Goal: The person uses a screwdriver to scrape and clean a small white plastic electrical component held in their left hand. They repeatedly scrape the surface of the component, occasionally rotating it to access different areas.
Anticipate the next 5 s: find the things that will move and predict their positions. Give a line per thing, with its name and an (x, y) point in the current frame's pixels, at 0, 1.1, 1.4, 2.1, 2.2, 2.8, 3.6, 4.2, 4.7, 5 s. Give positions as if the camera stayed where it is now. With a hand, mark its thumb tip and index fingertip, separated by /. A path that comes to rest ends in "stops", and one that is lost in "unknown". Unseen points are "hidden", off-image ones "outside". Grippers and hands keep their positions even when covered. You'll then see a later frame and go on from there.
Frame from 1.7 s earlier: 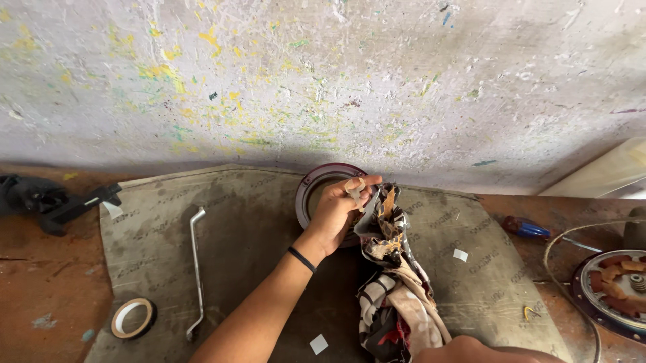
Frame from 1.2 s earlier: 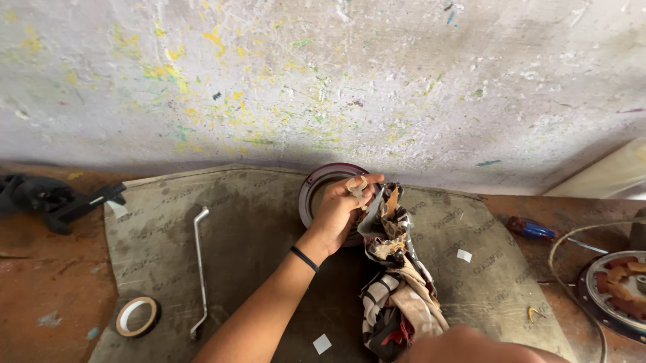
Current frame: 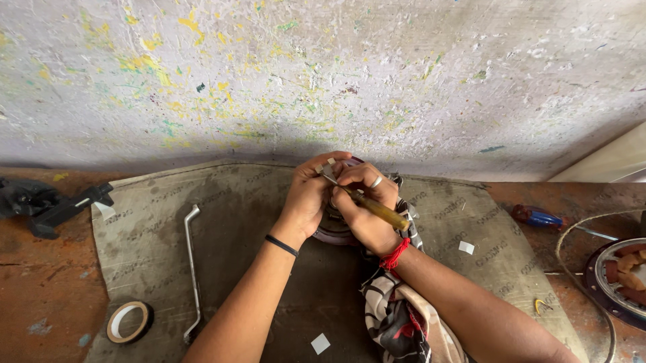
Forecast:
yellow-handled screwdriver: (371, 205) (374, 199) (380, 200) (380, 198) (380, 198) (382, 195) (378, 197) stops
left hand: (340, 173)/(348, 157) (337, 185)/(351, 161) stops

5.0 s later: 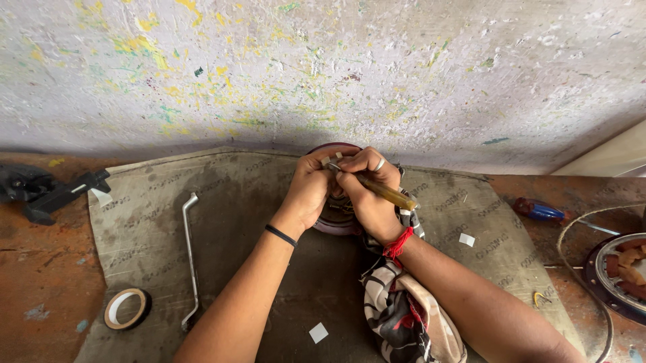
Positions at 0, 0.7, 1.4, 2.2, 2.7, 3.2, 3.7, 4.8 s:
small white plastic component: (333, 161) (333, 162) (334, 161) (328, 158) (331, 156) (322, 159) (316, 160) (309, 167)
yellow-handled screwdriver: (378, 189) (380, 191) (376, 191) (370, 195) (374, 190) (368, 186) (359, 193) (350, 198)
left hand: (338, 177)/(355, 153) (338, 177)/(354, 154) (341, 172)/(355, 154) (337, 168)/(343, 161) (339, 164)/(347, 152) (312, 143)/(326, 148) (302, 146)/(316, 155) (301, 143)/(308, 167)
right hand: (343, 174)/(348, 175) (344, 173)/(349, 175) (344, 173)/(349, 174) (339, 173)/(343, 171) (342, 164)/(349, 164) (332, 168)/(336, 166) (323, 175)/(331, 168) (317, 185)/(323, 182)

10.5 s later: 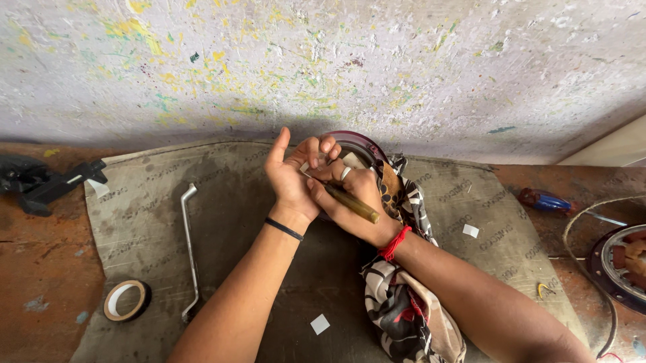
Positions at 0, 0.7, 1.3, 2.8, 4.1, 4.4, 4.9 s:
left hand: (283, 129)/(304, 166) (285, 130)/(306, 166) (284, 130)/(305, 167) (287, 129)/(307, 163) (286, 128)/(317, 149) stops

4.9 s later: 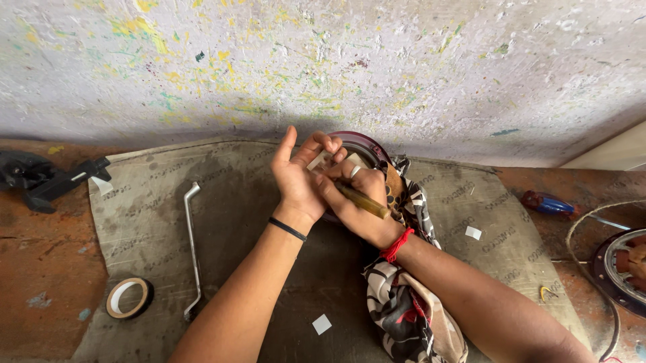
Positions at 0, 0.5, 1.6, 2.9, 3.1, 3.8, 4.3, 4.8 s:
small white plastic component: (318, 159) (317, 158) (330, 141) (359, 136) (361, 136) (360, 148) (358, 145) (369, 143)
yellow-handled screwdriver: (354, 196) (373, 194) (374, 171) (419, 153) (409, 159) (397, 157) (389, 162) (409, 162)
patterned cloth rag: (404, 281) (404, 281) (399, 255) (396, 249) stops
left hand: (290, 128)/(321, 150) (289, 127)/(320, 147) (301, 123)/(330, 129) (349, 139)/(359, 128) (357, 144)/(364, 132) (356, 156)/(359, 142) (355, 152)/(352, 141) (366, 155)/(360, 143)
right hand: (320, 180)/(327, 178) (333, 173)/(334, 175) (362, 146)/(376, 148) (377, 129)/(395, 136) (384, 128)/(399, 130) (373, 142)/(373, 131) (360, 146)/(363, 140) (367, 144)/(362, 144)

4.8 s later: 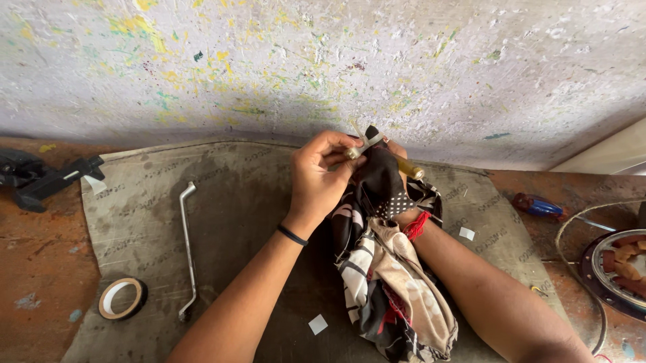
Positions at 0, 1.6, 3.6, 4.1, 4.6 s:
small white plastic component: (363, 145) (364, 149) (330, 144) (336, 144) (330, 139)
patterned cloth rag: (387, 252) (388, 251) (382, 239) stops
left hand: (361, 157)/(354, 145) (360, 156)/(350, 148) (335, 149)/(324, 142) (336, 146)/(324, 139) (336, 137)/(325, 129)
right hand: (361, 147)/(357, 146) (368, 132)/(374, 140) unknown

